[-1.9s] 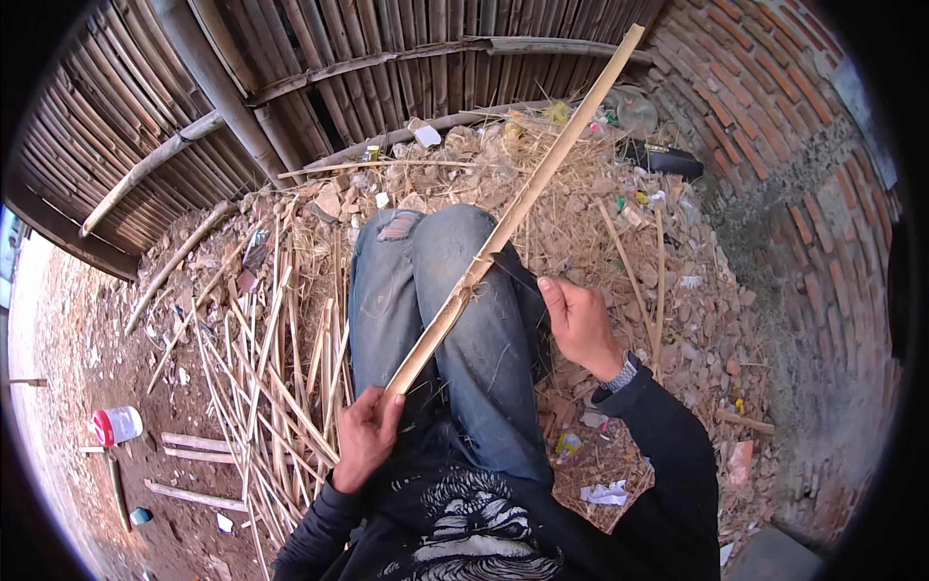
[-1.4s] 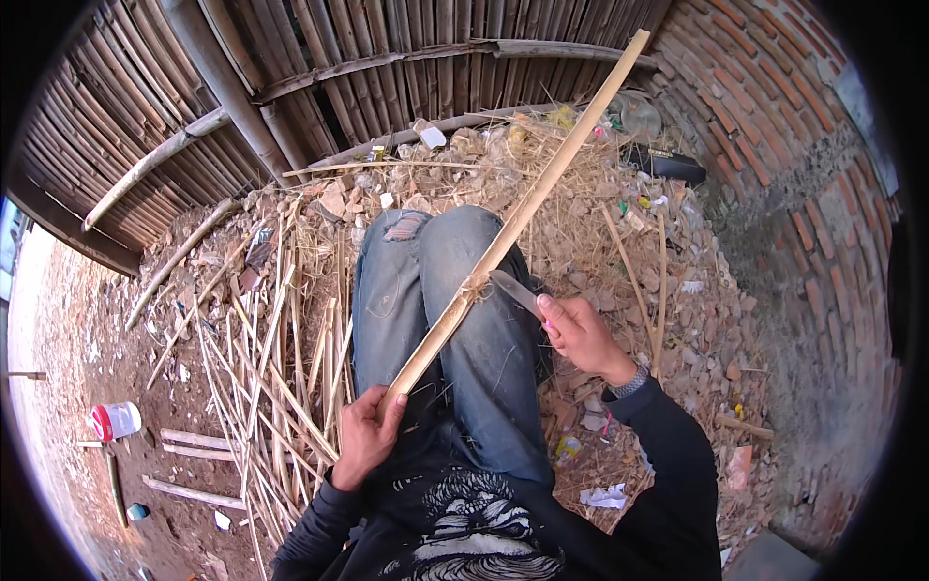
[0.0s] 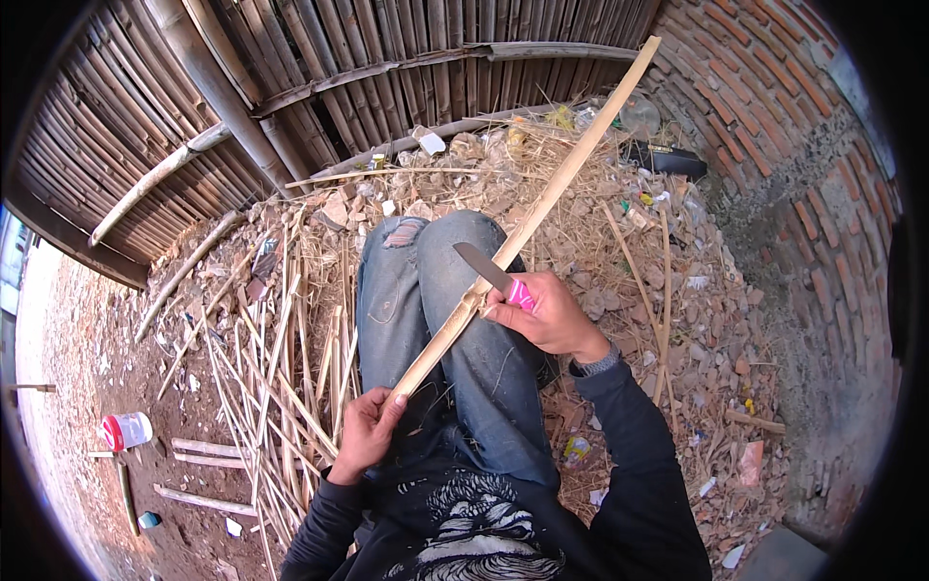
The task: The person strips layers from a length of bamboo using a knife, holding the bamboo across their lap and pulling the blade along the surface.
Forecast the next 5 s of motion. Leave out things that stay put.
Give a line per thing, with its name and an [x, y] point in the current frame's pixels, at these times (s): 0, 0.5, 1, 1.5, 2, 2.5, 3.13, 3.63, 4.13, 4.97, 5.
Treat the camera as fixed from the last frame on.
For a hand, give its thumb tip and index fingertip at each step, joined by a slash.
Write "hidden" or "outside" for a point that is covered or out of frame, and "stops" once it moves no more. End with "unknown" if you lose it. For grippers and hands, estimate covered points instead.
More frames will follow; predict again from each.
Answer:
long split bamboo strip: [515, 244] [534, 251] [513, 238] [513, 234] [503, 228] [509, 229] [522, 239] [527, 237] [527, 229] stops
knife with pink handle: [504, 282] [537, 275] [525, 309] [519, 299] [505, 289] [532, 256] [546, 246] [607, 242] [527, 291] [540, 267] [552, 267]
left hand: [401, 398]/[398, 407] [397, 392]/[395, 414] [422, 408]/[418, 422] [420, 405]/[423, 426] [425, 406]/[428, 431] [416, 408]/[425, 431] [430, 404]/[434, 429] [426, 402]/[436, 428] [423, 400]/[436, 428] [439, 405]/[446, 430] [438, 405]/[445, 430]
right hand: [488, 311]/[493, 308] [512, 299]/[508, 302] [523, 314]/[530, 324] [514, 303]/[526, 329] [501, 295]/[525, 303] [496, 277]/[509, 285] [511, 273]/[520, 287] [564, 251]/[561, 263] [521, 295]/[529, 321] [549, 269]/[543, 307] [563, 263]/[550, 311]

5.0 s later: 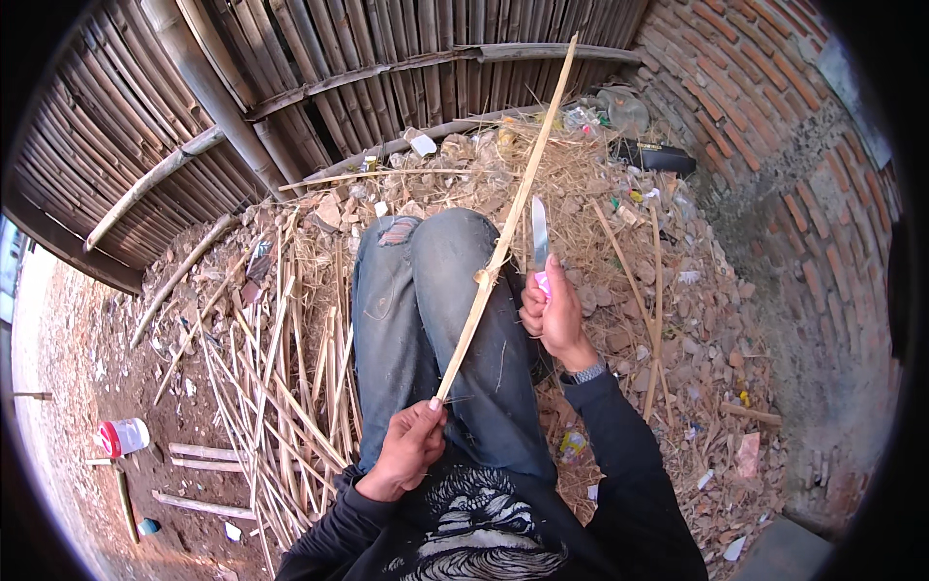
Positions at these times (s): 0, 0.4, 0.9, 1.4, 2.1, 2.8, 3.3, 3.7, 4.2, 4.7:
long split bamboo strip: [512, 222] [512, 226] [505, 226] [505, 221] [506, 223] [497, 232] [492, 256] [492, 258] [491, 246] [491, 246]
knife with pink handle: [541, 261] [517, 286] [504, 287] [569, 256] [540, 243] [568, 213] [565, 159] [484, 268] [525, 181] [509, 205]
left hand: [433, 399]/[441, 424] [442, 405]/[443, 424] [444, 406]/[444, 423] [436, 400]/[438, 420] [427, 399]/[432, 418] [402, 395]/[415, 420] [373, 409]/[400, 420] [380, 411]/[405, 423] stops
right hand: [552, 257]/[541, 304] [519, 287]/[524, 317] [504, 291]/[517, 315] [582, 249]/[561, 288] [499, 259]/[500, 271] [567, 228]/[561, 240] [571, 159]/[580, 181] [491, 275]/[511, 288] [535, 186]/[551, 208] [514, 212]/[530, 230]

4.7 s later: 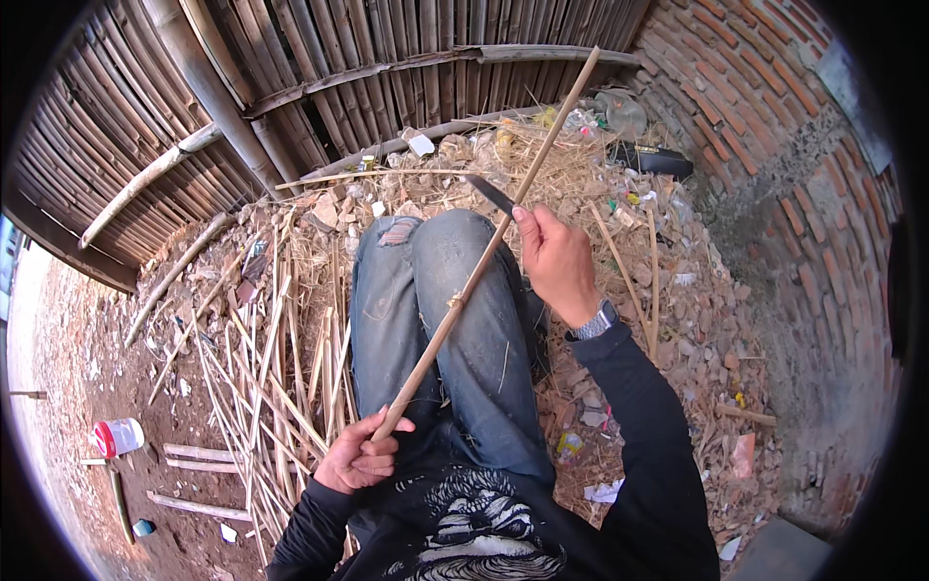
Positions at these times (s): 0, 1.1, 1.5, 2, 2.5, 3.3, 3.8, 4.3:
long split bamboo strip: [492, 248] [499, 246] [506, 250] [505, 249] [506, 246] [484, 254] [452, 290] [449, 302]
knife with pink handle: [511, 208] [485, 273] [510, 261] [482, 291] [503, 260] [523, 224] [584, 177] [581, 180]
left hand: [378, 411]/[408, 426] [385, 407]/[404, 419] [394, 411]/[404, 410] [398, 410]/[410, 414] [407, 408]/[410, 406] [383, 426]/[395, 425] [316, 454]/[322, 451] [338, 428]/[334, 399]
right hand: [516, 215]/[532, 233] [497, 275]/[518, 287] [522, 263]/[540, 277] [494, 296]/[510, 309] [514, 265]/[528, 283] [492, 246]/[497, 250] [551, 181]/[554, 188] [558, 184]/[564, 210]

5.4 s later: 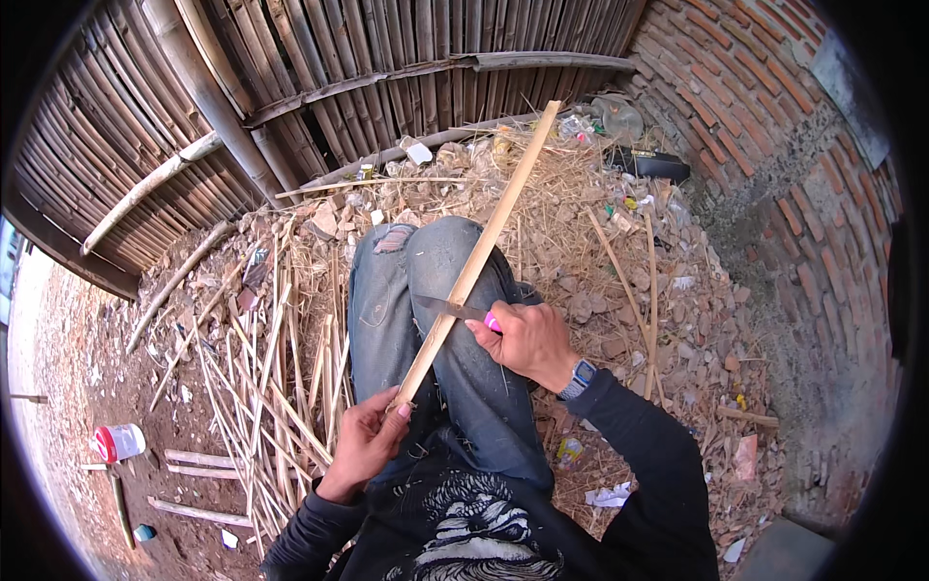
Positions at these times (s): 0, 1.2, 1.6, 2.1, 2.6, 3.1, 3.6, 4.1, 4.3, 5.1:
long split bamboo strip: [463, 286] [451, 270] [435, 295] [435, 300] [428, 320] [412, 314] [418, 332] [417, 334] [414, 330] [404, 332]
knife with pink handle: [478, 315] [501, 298] [562, 197] [525, 287] [544, 236] [527, 236] [591, 184] [568, 224] [565, 205] [609, 184]
left hand: [408, 408]/[415, 393] [409, 385]/[399, 365] [368, 439]/[360, 424] [362, 445]/[361, 435] [346, 468]/[341, 454] [328, 456]/[324, 442] [328, 473]/[327, 459] [325, 471]/[325, 459] [327, 469]/[327, 460] [314, 475]/[315, 464]
right hand: [472, 323]/[505, 328] [497, 304]/[527, 312] [556, 198]/[574, 221] [517, 297]/[547, 308] [540, 240]/[562, 256] [526, 241]/[551, 250] [583, 191]/[600, 210] [565, 231]/[587, 236] [564, 211]/[586, 215] [607, 182]/[629, 215]

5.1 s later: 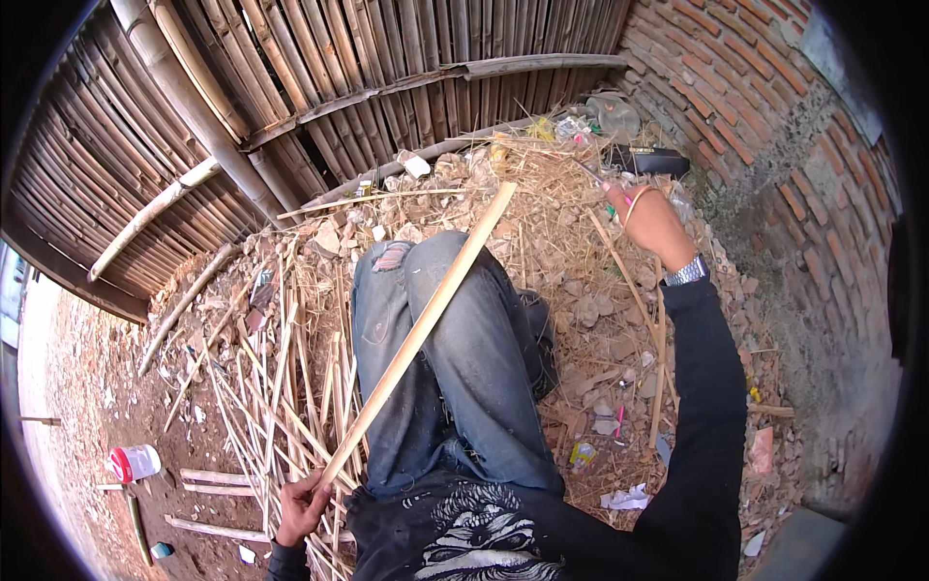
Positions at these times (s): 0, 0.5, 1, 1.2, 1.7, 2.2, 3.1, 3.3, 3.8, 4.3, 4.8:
long split bamboo strip: [412, 346] [409, 353] [415, 356] [424, 359] [427, 369] [427, 365] [424, 371] [421, 369] [422, 375] [417, 367] [415, 376]
knife with pink handle: [608, 186] [656, 224] [584, 216] [540, 262] [506, 319] [507, 320] [538, 253] [523, 273] [525, 275] [539, 231] [514, 271]
left hand: [327, 488]/[328, 478] [335, 489]/[328, 470] [401, 388]/[388, 386] [416, 387]/[419, 394] [412, 389]/[438, 416] [419, 386]/[427, 406] [415, 397]/[421, 418] [410, 393]/[417, 416] [409, 402]/[416, 426] [408, 391]/[414, 418] [405, 402]/[411, 429]
right hand: [606, 184]/[630, 216] [651, 228]/[664, 245] [584, 228]/[589, 255] [539, 278]/[556, 296] [503, 332]/[530, 338] [505, 330]/[535, 330] [535, 265]/[559, 270] [528, 272]/[553, 276] [525, 281]/[553, 287] [535, 240]/[562, 243] [519, 270]/[544, 270]

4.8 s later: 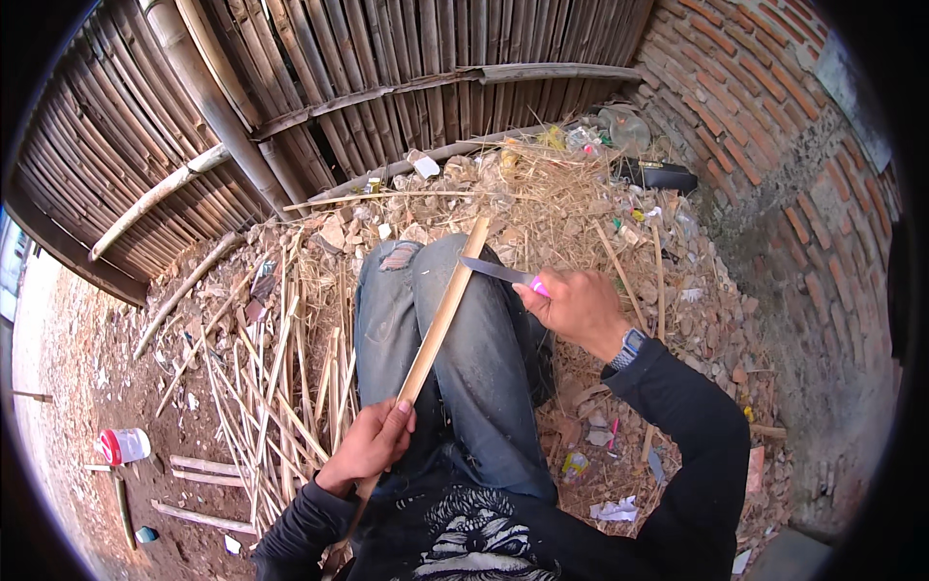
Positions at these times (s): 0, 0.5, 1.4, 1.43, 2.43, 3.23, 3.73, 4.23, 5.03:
long split bamboo strip: [417, 378] [411, 383] [435, 380] [432, 384] [434, 374] [439, 386] [426, 307] [509, 192] [490, 187]
knife with pink handle: [523, 279] [553, 237] [545, 218] [551, 212] [505, 259] [535, 231] [534, 99] [624, 27] [572, 110]
left hand: [405, 404]/[409, 431] [395, 413]/[399, 440] [415, 397]/[422, 423] [413, 401]/[419, 427] [420, 397]/[428, 420] [420, 410]/[426, 436] [398, 357]/[412, 385] [452, 348]/[469, 320] [412, 270]/[431, 248]
right hand: [527, 278]/[552, 279] [555, 243]/[581, 259] [538, 222]/[563, 251] [544, 217]/[565, 245] [509, 265]/[533, 290] [523, 234]/[546, 259] [508, 129]/[500, 147] [593, 36]/[589, 68] [578, 116]/[581, 136]

